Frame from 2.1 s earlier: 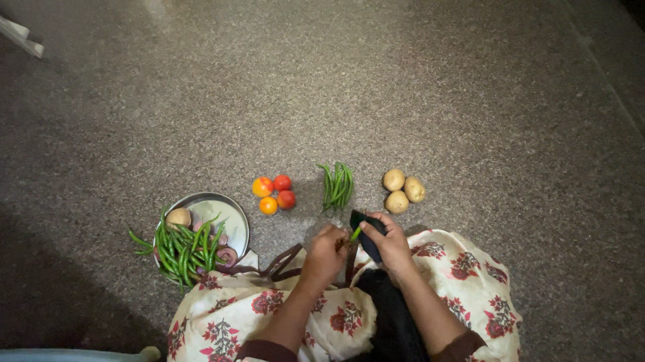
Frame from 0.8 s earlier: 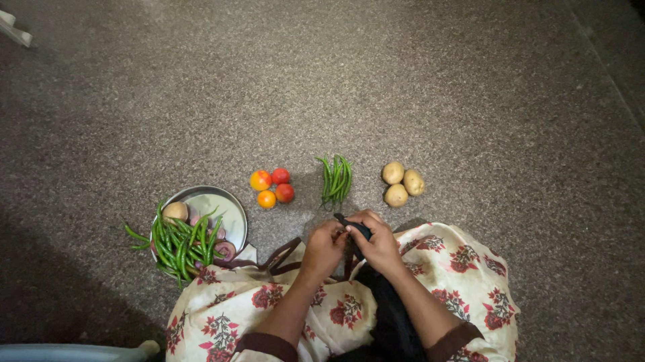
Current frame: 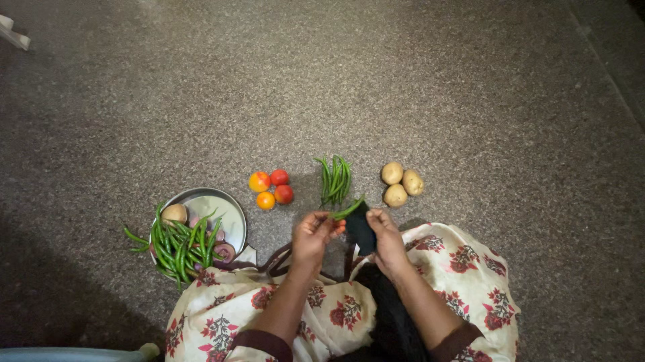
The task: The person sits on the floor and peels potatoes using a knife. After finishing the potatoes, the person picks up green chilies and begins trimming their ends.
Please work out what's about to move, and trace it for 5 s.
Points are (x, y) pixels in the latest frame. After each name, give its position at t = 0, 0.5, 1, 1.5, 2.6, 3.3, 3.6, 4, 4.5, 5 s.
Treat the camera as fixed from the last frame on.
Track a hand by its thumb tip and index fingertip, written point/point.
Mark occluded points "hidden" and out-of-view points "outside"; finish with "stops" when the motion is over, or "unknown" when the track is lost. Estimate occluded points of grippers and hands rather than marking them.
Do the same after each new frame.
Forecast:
small black cloth: (361, 229) (363, 223) (360, 219) (363, 219) (346, 227) (354, 226) (357, 229) (357, 228) (367, 224) (376, 215)
pair of green chilies: (348, 210) (369, 219) (359, 218) (358, 220) (347, 208) (353, 212) (357, 216) stops
left hand: (329, 219)/(332, 216) (351, 226)/(347, 220) (347, 230)/(345, 226) (344, 230)/(342, 226) (338, 228)/(337, 221) (342, 231)/(341, 230) (347, 232)/(343, 233) (347, 233)/(345, 239) stops
right hand: (370, 212)/(366, 213) (365, 214)/(362, 213) (358, 218)/(362, 211) (354, 220)/(360, 213) (353, 228)/(345, 217) (362, 218)/(356, 216) (353, 225)/(353, 223) (351, 227)/(349, 227) (362, 217)/(363, 219) (371, 207)/(371, 206)

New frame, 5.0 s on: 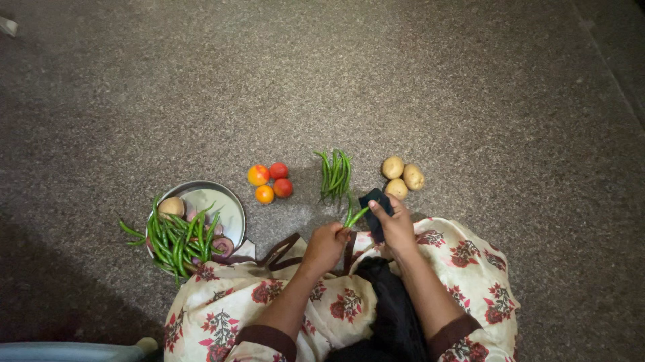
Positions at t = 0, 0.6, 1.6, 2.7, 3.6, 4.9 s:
small black cloth: (376, 210) (364, 223) (350, 223) (363, 211) (375, 202) (356, 217)
right hand: (371, 202)/(371, 202) (367, 207)/(359, 209) (353, 223)/(354, 218) (366, 211)/(365, 200) (379, 202)/(381, 192) (354, 217)/(357, 219)

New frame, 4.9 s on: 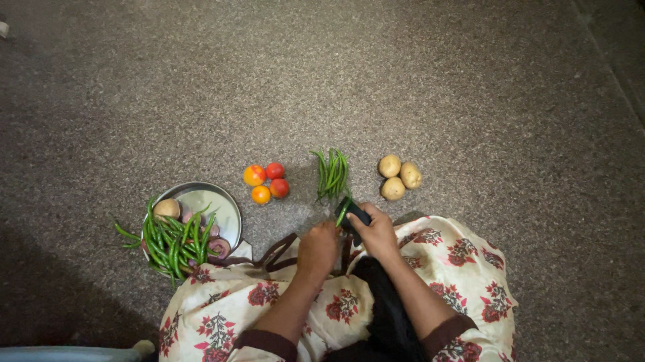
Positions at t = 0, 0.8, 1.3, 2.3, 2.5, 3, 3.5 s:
pair of green chilies: (343, 212) (342, 209) (357, 210) (364, 206) (364, 206) (365, 205) (359, 213)
right hand: (350, 216)/(354, 218) (352, 224)/(342, 215) (350, 221)/(346, 214) (354, 215)/(355, 210) (357, 214)/(359, 209) (361, 212)/(365, 206) (364, 208)/(365, 203)

